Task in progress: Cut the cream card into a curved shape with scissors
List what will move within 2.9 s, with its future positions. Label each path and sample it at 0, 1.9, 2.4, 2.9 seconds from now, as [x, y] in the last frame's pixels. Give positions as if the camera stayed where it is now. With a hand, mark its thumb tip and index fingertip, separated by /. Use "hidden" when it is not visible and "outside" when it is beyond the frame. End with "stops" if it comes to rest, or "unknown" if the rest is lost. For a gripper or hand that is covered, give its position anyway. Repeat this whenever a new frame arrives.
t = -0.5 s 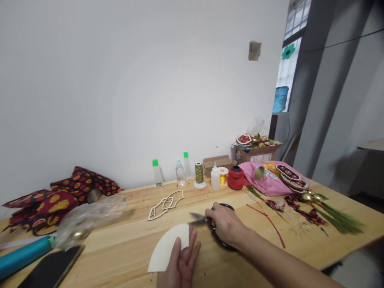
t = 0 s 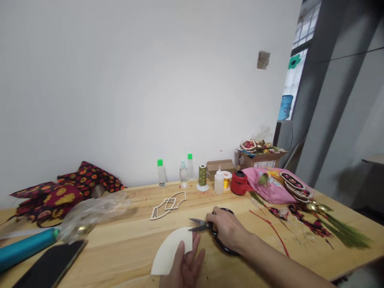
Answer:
cream fan-shaped card: [170, 248] hidden hidden [186, 239]
black-handled scissors: [209, 226] [216, 226] [216, 221] [212, 225]
right hand: [217, 228]/[210, 228] [223, 226]/[218, 227] [213, 228]/[206, 222] [204, 238]/[199, 223]

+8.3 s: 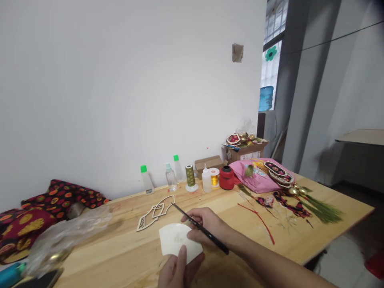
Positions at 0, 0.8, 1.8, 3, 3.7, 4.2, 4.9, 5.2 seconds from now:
cream fan-shaped card: [179, 241] [178, 216] [186, 201] [186, 206] [189, 207] [189, 208] [186, 209] [188, 205]
black-handled scissors: [197, 224] [196, 204] [203, 193] [203, 200] [205, 202] [205, 200] [203, 204] [206, 198]
left hand: [190, 246]/[182, 264] [189, 226]/[188, 231] [195, 219]/[200, 222] [194, 222]/[199, 223] [192, 224]/[196, 231] [191, 224]/[195, 231] [189, 223]/[192, 232] [195, 226]/[197, 230]
right hand: [190, 236]/[182, 221] [189, 217]/[185, 203] [193, 202]/[194, 191] [194, 207]/[194, 196] [197, 208]/[195, 196] [196, 208]/[195, 196] [194, 210]/[194, 198] [195, 205]/[196, 194]

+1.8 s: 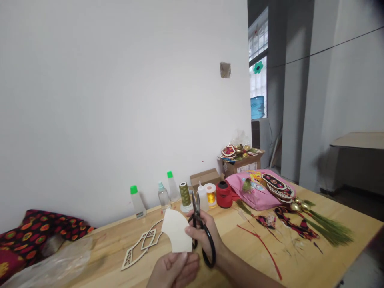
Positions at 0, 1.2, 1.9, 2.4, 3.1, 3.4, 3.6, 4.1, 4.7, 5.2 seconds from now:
cream fan-shaped card: [178, 230] [178, 236] [182, 236] [181, 238] [179, 240] [180, 235] [179, 238] [180, 237] [177, 251] [162, 243]
black-handled scissors: [197, 218] [198, 228] [199, 229] [199, 227] [198, 233] [201, 224] [198, 229] [199, 225] [194, 235] [201, 242]
left hand: [189, 252]/[195, 255] [187, 258]/[193, 257] [185, 259]/[191, 267] [184, 259]/[189, 267] [182, 258]/[186, 269] [188, 262]/[192, 267] [182, 255]/[186, 270] [185, 259]/[190, 251] [185, 250]/[189, 249] [172, 244]/[170, 245]
right hand: [186, 231]/[188, 216] [187, 237]/[187, 223] [190, 238]/[188, 222] [189, 239]/[188, 223] [187, 241]/[187, 226] [189, 235]/[190, 220] [188, 240]/[188, 224] [187, 237]/[188, 222] [184, 240]/[183, 229] [209, 246]/[201, 242]

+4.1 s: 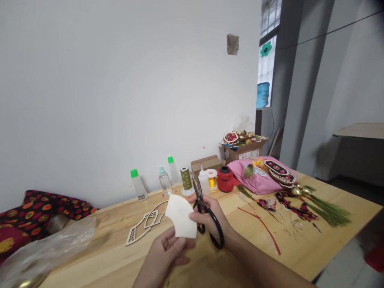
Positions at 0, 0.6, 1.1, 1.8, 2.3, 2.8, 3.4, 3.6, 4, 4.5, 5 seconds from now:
cream fan-shaped card: [182, 216] [179, 229] [165, 222] [162, 225] [172, 225] [181, 230] [183, 233] [184, 233] [184, 234] [182, 232] [182, 231]
black-handled scissors: [202, 206] [196, 215] [202, 221] [198, 222] [209, 213] [208, 218] [209, 214] [208, 218] [207, 217] [205, 224] [205, 218]
left hand: [188, 236]/[191, 229] [187, 228]/[191, 228] [174, 223]/[172, 223] [173, 222]/[176, 221] [180, 227]/[178, 220] [191, 232]/[185, 223] [193, 237]/[188, 228] [194, 238]/[190, 230] [193, 238]/[189, 229] [194, 233]/[189, 231] [194, 232]/[191, 230]
right hand: [190, 216]/[190, 203] [186, 220]/[185, 209] [210, 225]/[203, 222] [205, 226]/[200, 222] [209, 216]/[208, 220] [214, 232]/[208, 220] [215, 223]/[210, 219] [214, 226]/[208, 222] [215, 222]/[209, 216] [214, 230]/[207, 224] [212, 227]/[207, 220]

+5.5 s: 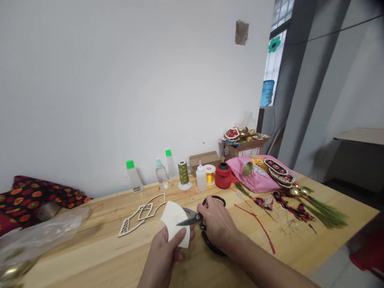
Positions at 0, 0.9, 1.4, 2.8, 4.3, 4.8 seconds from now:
cream fan-shaped card: [178, 222] [177, 221] [174, 235] [180, 244] [182, 247] [177, 245]
black-handled scissors: [199, 218] [196, 218] [208, 204] [200, 217] [201, 210] [203, 206]
left hand: [189, 225]/[189, 222] [188, 224]/[185, 217] [188, 242]/[185, 233] [192, 239]/[187, 237] [193, 243]/[188, 244] unknown
right hand: [206, 221]/[201, 215] [198, 223]/[197, 215] [216, 205]/[210, 199] [204, 223]/[199, 218] [206, 216]/[201, 215] [208, 213]/[203, 211]

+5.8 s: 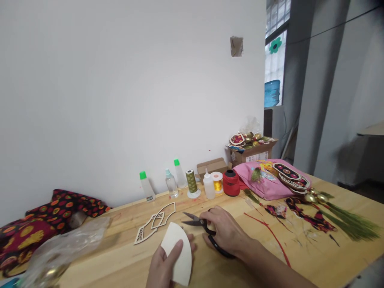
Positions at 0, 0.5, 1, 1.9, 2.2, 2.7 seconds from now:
black-handled scissors: [203, 223] [200, 232] [201, 231] [203, 230] [205, 219] [202, 232]
left hand: [185, 238]/[182, 232] [187, 240]/[184, 242] [187, 238]/[186, 245] [189, 236]/[188, 250] [191, 238]/[187, 245] [190, 240]/[186, 240]
right hand: [209, 235]/[201, 223] [206, 237]/[201, 229] [206, 234]/[202, 228] [209, 230]/[204, 227] [210, 226]/[204, 219] [208, 232]/[203, 231]

